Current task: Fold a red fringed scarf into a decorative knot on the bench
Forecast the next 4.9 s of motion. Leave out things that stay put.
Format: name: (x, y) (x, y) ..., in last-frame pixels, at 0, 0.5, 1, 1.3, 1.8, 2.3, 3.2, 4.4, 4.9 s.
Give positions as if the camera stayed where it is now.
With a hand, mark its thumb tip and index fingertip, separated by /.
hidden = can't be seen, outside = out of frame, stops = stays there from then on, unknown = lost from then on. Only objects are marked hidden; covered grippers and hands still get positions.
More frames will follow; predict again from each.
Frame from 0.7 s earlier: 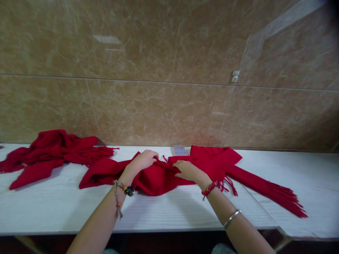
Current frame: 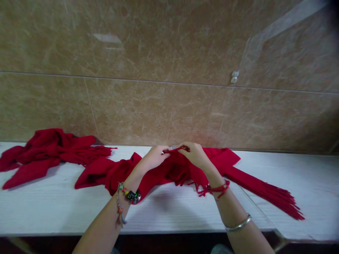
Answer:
red fringed scarf: (162, 171) (156, 164) (157, 178) (156, 181) (160, 176) (161, 174) (165, 179) (171, 170) (170, 171)
left hand: (169, 154)/(172, 155) (145, 143)/(145, 148) (183, 160)/(183, 160) (179, 166)/(178, 163) (171, 160)/(170, 159) (168, 154)/(166, 156) (171, 160)/(171, 162) (162, 158)/(164, 160) (163, 157)/(165, 158)
right hand: (180, 151)/(177, 150) (198, 145)/(193, 146) (190, 151)/(188, 153) (179, 167)/(177, 162) (180, 160)/(179, 156) (187, 156)/(186, 155) (179, 164)/(176, 159) (194, 148)/(192, 146) (178, 154)/(177, 156)

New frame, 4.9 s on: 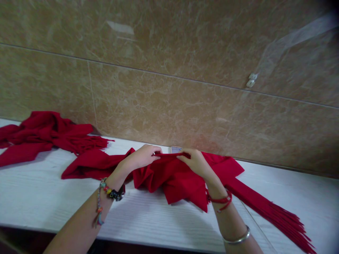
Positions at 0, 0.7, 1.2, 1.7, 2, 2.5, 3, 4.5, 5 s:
red fringed scarf: (167, 175) (181, 170) (185, 170) (182, 174) (182, 180) (183, 176) (190, 180) (187, 179) (173, 175)
left hand: (161, 157)/(163, 159) (147, 147)/(159, 137) (158, 151)/(163, 151) (173, 156)/(173, 159) (171, 154)/(173, 157) (163, 152)/(167, 153) (172, 173)/(175, 163) (180, 157)/(182, 150) (165, 143)/(167, 147)
right hand: (178, 157)/(176, 159) (214, 144)/(213, 145) (223, 140)/(221, 142) (206, 144)/(204, 147) (189, 157)/(186, 151) (196, 147)/(195, 150) (218, 142)/(216, 144) (207, 134)/(201, 137) (180, 148)/(178, 143)

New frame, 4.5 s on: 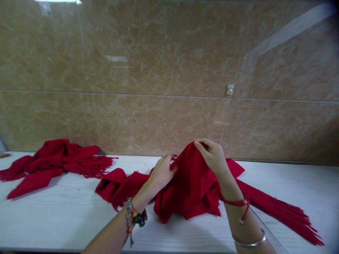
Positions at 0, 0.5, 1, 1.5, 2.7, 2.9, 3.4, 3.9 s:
red fringed scarf: (185, 183) (174, 183) (174, 185) (172, 187) (174, 187) (174, 187) (173, 183) (171, 187)
left hand: (177, 165)/(179, 158) (164, 154)/(166, 158) (165, 159)/(166, 160) (166, 160)/(167, 162) (165, 163)/(167, 166) (166, 163)/(168, 166) (164, 166)/(166, 169) (164, 165)/(165, 168)
right hand: (195, 143)/(192, 145) (178, 157)/(176, 153) (175, 159)/(174, 161) (172, 163)/(169, 164) (177, 159)/(174, 160) (176, 160)/(174, 158) (181, 151)/(180, 153) (173, 158)/(171, 159)

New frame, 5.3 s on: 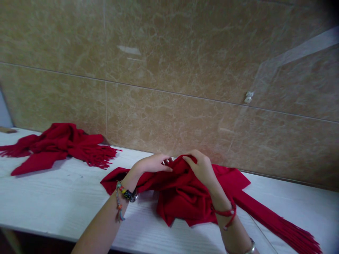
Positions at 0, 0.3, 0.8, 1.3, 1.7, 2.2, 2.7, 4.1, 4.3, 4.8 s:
red fringed scarf: (180, 190) (183, 189) (184, 189) (189, 180) (190, 186) (194, 183) (196, 179) (181, 184) (180, 186) (177, 186)
left hand: (171, 169)/(173, 167) (177, 165)/(176, 166) (181, 154)/(179, 160) (142, 145)/(142, 149) (177, 184)/(172, 173) (153, 153)/(155, 153) unknown
right hand: (185, 156)/(183, 158) (198, 149)/(197, 149) (194, 152)/(191, 153) (228, 145)/(226, 142) (205, 145)/(200, 145) (231, 142)/(227, 140) (232, 144)/(227, 142) (181, 156)/(182, 146) (174, 160)/(172, 149) (177, 159)/(180, 160)

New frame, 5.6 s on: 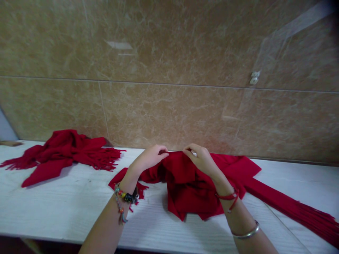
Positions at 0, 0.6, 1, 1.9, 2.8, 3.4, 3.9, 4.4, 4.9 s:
red fringed scarf: (185, 183) (188, 184) (187, 181) (192, 176) (189, 178) (188, 183) (193, 177) (191, 172) (193, 178)
left hand: (168, 154)/(169, 157) (170, 152)/(172, 154) (166, 150)/(169, 153) (155, 146)/(162, 140) (163, 147)/(168, 149) (170, 152)/(174, 154) (162, 141)/(162, 145) (150, 150)/(154, 149) (180, 156)/(181, 149)
right hand: (184, 151)/(182, 155) (179, 159)/(176, 151) (192, 146)/(191, 148) (212, 136)/(209, 138) (208, 138)/(206, 139) (183, 150)/(183, 152) (210, 135)/(209, 137) (224, 132)/(223, 134) (200, 138)/(199, 139)

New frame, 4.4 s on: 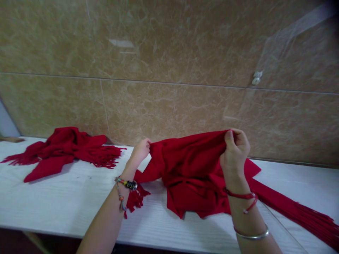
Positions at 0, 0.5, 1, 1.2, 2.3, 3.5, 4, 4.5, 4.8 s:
red fringed scarf: (191, 171) (192, 176) (192, 170) (187, 177) (186, 177) (175, 178) (179, 178) (172, 188) (174, 188)
left hand: (150, 149)/(154, 147) (180, 154)/(181, 148) (166, 145)/(167, 148) (168, 146)/(168, 151) (147, 152)/(151, 148) (133, 147)/(136, 144) (158, 157)/(158, 159) (159, 169)/(160, 163) (159, 165)/(162, 167)
right hand: (225, 131)/(223, 133) (200, 137)/(200, 138) (222, 134)/(221, 134) (190, 148)/(187, 140) (198, 142)/(195, 145) (191, 145)/(188, 147) (201, 138)/(197, 139) (178, 163)/(174, 157) (177, 161)/(173, 155)

